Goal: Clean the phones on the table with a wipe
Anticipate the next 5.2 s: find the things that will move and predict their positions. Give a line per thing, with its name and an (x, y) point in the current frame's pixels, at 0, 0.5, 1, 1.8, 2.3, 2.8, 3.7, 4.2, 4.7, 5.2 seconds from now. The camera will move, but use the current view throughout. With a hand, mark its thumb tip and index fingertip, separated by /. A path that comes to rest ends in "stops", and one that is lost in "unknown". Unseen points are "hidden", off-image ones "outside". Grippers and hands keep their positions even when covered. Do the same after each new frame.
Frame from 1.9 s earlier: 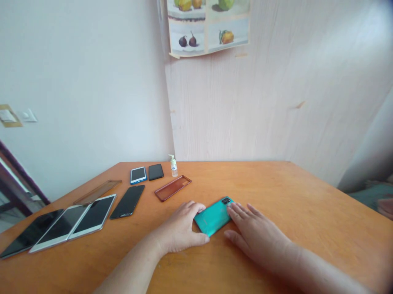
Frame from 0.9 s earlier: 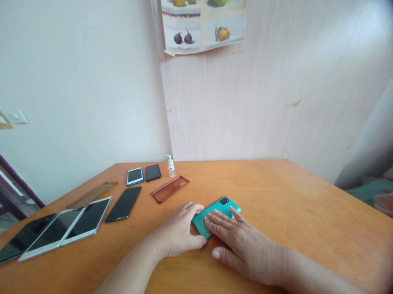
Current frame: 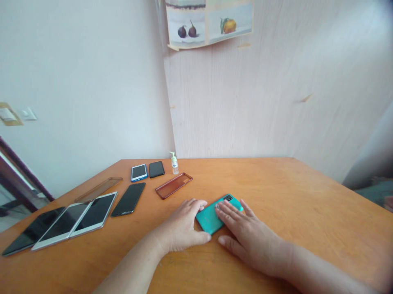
small white wipe: (218, 207) (231, 205) (228, 216) (207, 217) (208, 216) (212, 208) (220, 219) (216, 215) (216, 218) (221, 224)
left hand: (207, 238)/(209, 208) (207, 238)/(210, 208) (207, 239)/(211, 213) (205, 209)/(206, 214) (204, 207)/(205, 209) (210, 214)/(218, 209) (225, 237)/(229, 224) (217, 225)/(223, 228) (217, 208)/(215, 208) (222, 227)/(230, 227)
right hand: (222, 239)/(216, 210) (227, 236)/(225, 210) (230, 209)/(225, 211) (236, 213)/(233, 213) (234, 214)/(227, 206) (227, 218)/(224, 202) (230, 214)/(223, 204) stops

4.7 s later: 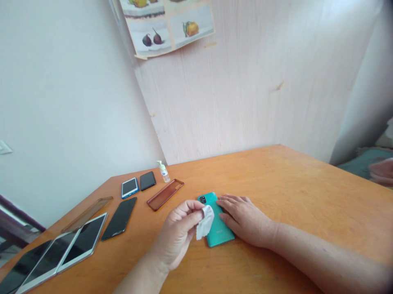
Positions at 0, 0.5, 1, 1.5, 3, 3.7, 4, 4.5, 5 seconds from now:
small white wipe: (205, 222) (213, 226) (209, 214) (207, 211) (212, 219) (212, 210) (216, 213) (222, 230) (209, 199)
left hand: (205, 212)/(204, 211) (214, 229)/(222, 228) (217, 232)/(216, 210) (216, 234)/(213, 209) (221, 246)/(219, 219) (228, 242)/(215, 210) (230, 249)/(218, 214) (240, 279)/(226, 228) (226, 221)/(211, 199)

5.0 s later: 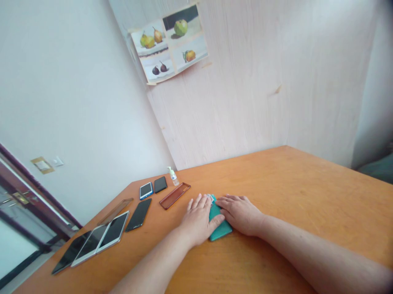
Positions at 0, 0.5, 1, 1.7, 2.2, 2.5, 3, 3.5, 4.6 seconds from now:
small white wipe: (211, 199) (210, 201) (210, 209) (210, 222) (215, 228) (211, 213) (221, 234) hidden (218, 217)

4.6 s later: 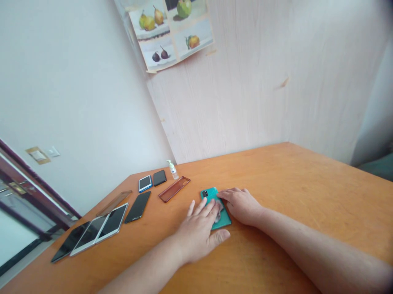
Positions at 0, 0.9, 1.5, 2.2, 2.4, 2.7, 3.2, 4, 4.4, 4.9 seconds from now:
teal smartphone: (215, 208) (215, 208) (216, 208) (215, 209) (212, 211) (211, 208) (212, 207) (208, 208) (206, 210) (210, 209)
small white wipe: (218, 211) (209, 203) (215, 220) (214, 217) (207, 217) (212, 215) (221, 201) (222, 199) (216, 199) (213, 203)
left hand: (228, 233)/(222, 205) (219, 218)/(210, 199) (228, 249)/(218, 214) (210, 231)/(219, 211) (208, 232)/(214, 215) (212, 223)/(218, 215) (223, 230)/(206, 201) (204, 227)/(202, 205) (206, 230)/(199, 205) (206, 230)/(202, 204)
right hand: (226, 201)/(216, 199) (225, 201)/(216, 200) (226, 200)/(217, 200) (226, 206)/(222, 206) (224, 207)/(222, 211) (217, 208)/(212, 208) (226, 199)/(219, 201) (223, 209)/(220, 198) (219, 216)/(214, 201) (216, 217)/(211, 203)

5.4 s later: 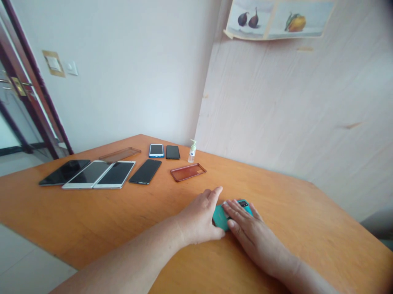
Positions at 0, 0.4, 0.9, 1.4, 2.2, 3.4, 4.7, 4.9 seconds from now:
small white wipe: (226, 207) (223, 210) (218, 213) (230, 209) (237, 211) (245, 208) (216, 212) (245, 199)
left hand: (222, 233)/(222, 189) (224, 234)/(223, 187) (222, 233)/(222, 189) (224, 234)/(223, 194) (223, 232)/(224, 197) (217, 227)/(223, 204) (218, 228)/(223, 201) (224, 234)/(223, 199)
right hand: (231, 225)/(224, 207) (222, 235)/(213, 212) (227, 237)/(219, 211) (233, 234)/(229, 209) (236, 232)/(233, 209) (241, 229)/(241, 208) (225, 236)/(217, 211) (240, 211)/(240, 198)

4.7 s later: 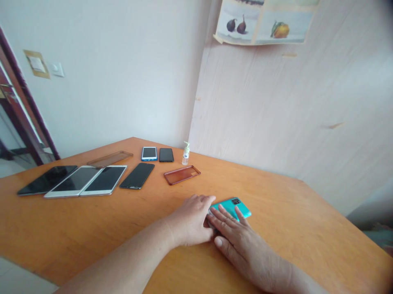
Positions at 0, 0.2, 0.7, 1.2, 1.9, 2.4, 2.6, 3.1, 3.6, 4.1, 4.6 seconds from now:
small white wipe: (211, 214) (239, 200) (235, 200) (235, 202) (229, 210) (221, 214) (217, 215) (220, 214) stops
left hand: (213, 230)/(217, 202) (218, 236)/(218, 200) (216, 232)/(216, 193) (217, 234)/(216, 186) (217, 234)/(219, 195) (214, 231)/(217, 198) (211, 228)/(217, 200) (212, 226)/(219, 207) (211, 225)/(217, 209) stops
right hand: (219, 238)/(211, 213) (235, 212)/(234, 199) (233, 211)/(230, 198) (233, 211)/(230, 199) (230, 229)/(227, 208) (231, 228)/(231, 206) (223, 251)/(217, 216) (224, 252)/(219, 215) (222, 260)/(219, 217) (222, 260)/(220, 217) (224, 256)/(221, 217)

